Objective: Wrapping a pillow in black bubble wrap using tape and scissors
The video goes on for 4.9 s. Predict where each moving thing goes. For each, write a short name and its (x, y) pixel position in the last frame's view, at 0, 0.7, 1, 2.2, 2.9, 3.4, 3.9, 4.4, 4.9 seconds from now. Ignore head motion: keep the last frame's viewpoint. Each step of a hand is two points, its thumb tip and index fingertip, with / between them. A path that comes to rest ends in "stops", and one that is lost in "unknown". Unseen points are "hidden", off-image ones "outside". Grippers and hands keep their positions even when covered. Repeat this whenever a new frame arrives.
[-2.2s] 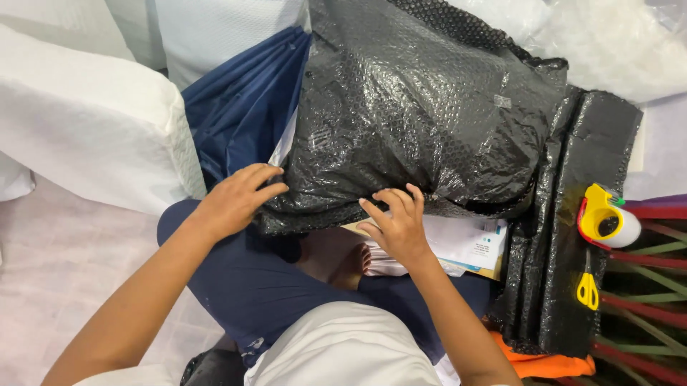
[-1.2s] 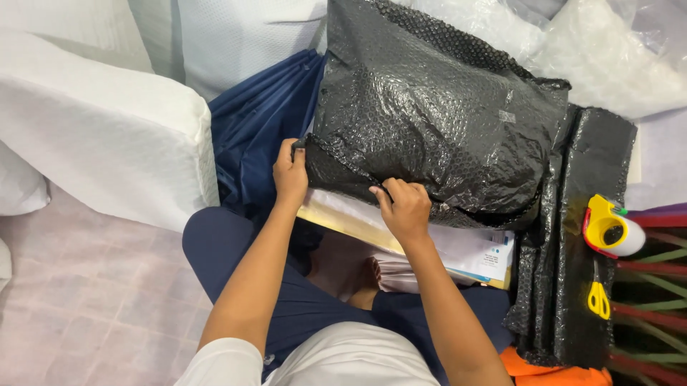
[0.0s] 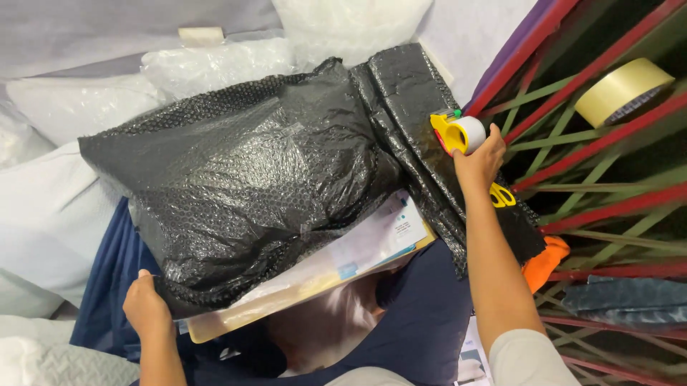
yellow tape dispenser with tape roll: (458, 132) (394, 185) (318, 275) (312, 323) (317, 323) (321, 327) (331, 334) (331, 346) (318, 312)
left hand: (141, 276)/(160, 283) (291, 264)/(283, 241) (298, 263)/(290, 245) (311, 306)/(310, 281) (318, 307)/(315, 285) (323, 314)/(304, 280) (334, 324)/(337, 294) (336, 337)/(344, 300) (306, 306)/(317, 261)
right hand: (457, 152)/(494, 126) (387, 222)/(417, 200) (325, 331)/(351, 283) (319, 288)/(321, 289) (331, 273)/(332, 277) (333, 277)/(333, 278) (342, 286)/(341, 284) (364, 269)/(344, 269) (520, 204)/(526, 206)

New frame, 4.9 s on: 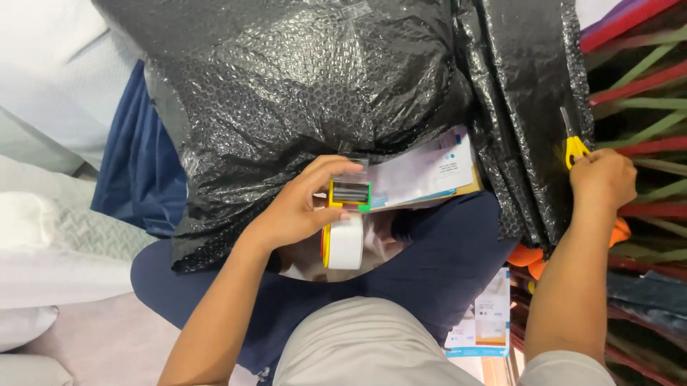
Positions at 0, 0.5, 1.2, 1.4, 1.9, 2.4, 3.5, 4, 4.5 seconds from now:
yellow tape dispenser with tape roll: (346, 225) (329, 231) (318, 245) (315, 247) (310, 248) (308, 249) (327, 231) (405, 202) (407, 171)
yellow-handled scissors: (574, 147) (605, 137) (403, 216) (398, 215) (387, 212) (382, 208) (476, 158) (571, 138) (550, 121)
small piece of clear tape: hidden hidden hidden hidden hidden (336, 196) (338, 160) (382, 129) (361, 107)
left hand: (338, 217)/(360, 171) (329, 224)/(350, 176) (332, 233)/(351, 187) (329, 236)/(348, 190) (325, 237)/(344, 190) (324, 236)/(342, 189) (333, 218)/(336, 158) (393, 188)/(378, 125) (385, 163)/(355, 105)
right hand: (584, 159)/(590, 163) (607, 157)/(622, 152) (418, 234)/(411, 221) (418, 230)/(409, 218) (412, 222)/(401, 214) (398, 222)/(401, 214) (479, 176)/(488, 163) (572, 154)/(582, 147) (415, 229)/(415, 200)

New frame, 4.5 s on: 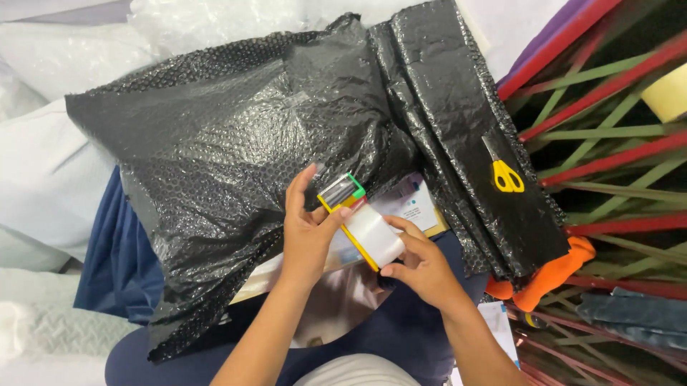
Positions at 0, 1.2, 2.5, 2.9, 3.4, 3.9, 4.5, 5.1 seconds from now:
pillow wrapped in black bubble wrap: (247, 145) (247, 145) (247, 145) (245, 134) (249, 126) (252, 126) (265, 106) (265, 103)
yellow tape dispenser with tape roll: (362, 222) (375, 146) stops
small piece of clear tape: (319, 169) (238, 265) (217, 281) (211, 229) (183, 228) (190, 207) (198, 208) (119, 191)
left hand: (345, 216)/(314, 168) (227, 269)/(255, 253) (197, 325)/(172, 295) (150, 276)/(149, 271) (145, 239)/(157, 232) (144, 274)/(151, 256) (192, 208)/(192, 210) (205, 209)/(201, 210)
right hand: (384, 273)/(382, 246) (291, 249)/(280, 235) (233, 287)/(217, 283) (228, 240)/(215, 224) (203, 244)/(182, 231) (209, 222)/(184, 201) (221, 221)/(195, 206) (171, 208)/(119, 193)

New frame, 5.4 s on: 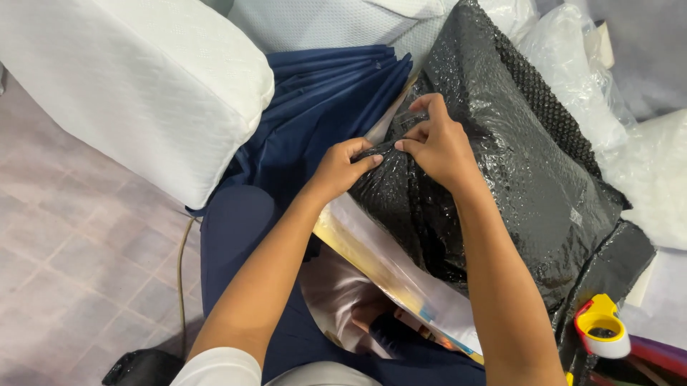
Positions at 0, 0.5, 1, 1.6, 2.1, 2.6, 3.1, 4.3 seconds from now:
pillow wrapped in black bubble wrap: (502, 180) (506, 184) (510, 180) (511, 177) (509, 182) (510, 182) (510, 179) (523, 204)
small piece of clear tape: (413, 108) (411, 113) (412, 125) (406, 149) (404, 148) (406, 150) (407, 148) hidden
left hand: (380, 163)/(378, 159) (395, 170)/(395, 163) (395, 181)/(405, 167) (396, 183)/(411, 168) (400, 183)/(413, 171) (400, 185)/(413, 172) (400, 184)/(414, 171) (401, 194)/(414, 177)
right hand: (402, 148)/(415, 112) (409, 158)/(416, 116) (417, 134)/(422, 127) (409, 147)/(409, 141) (410, 147)/(406, 145) (409, 153)/(410, 145) (411, 150)/(411, 140) (422, 138)/(420, 131)

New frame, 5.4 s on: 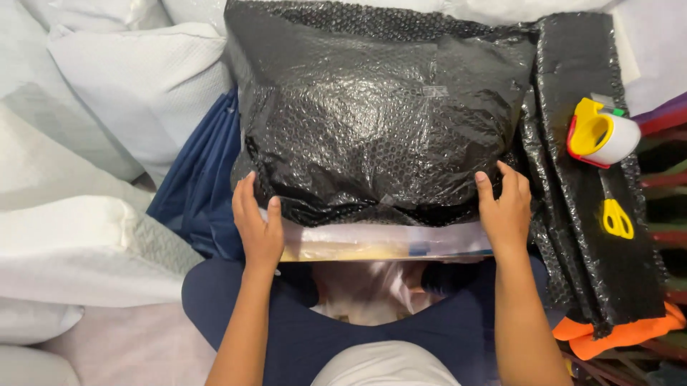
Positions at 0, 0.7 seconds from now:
left hand: (271, 196)/(251, 173) (235, 190)/(226, 170)
right hand: (478, 175)/(498, 165) (461, 212)/(483, 186)

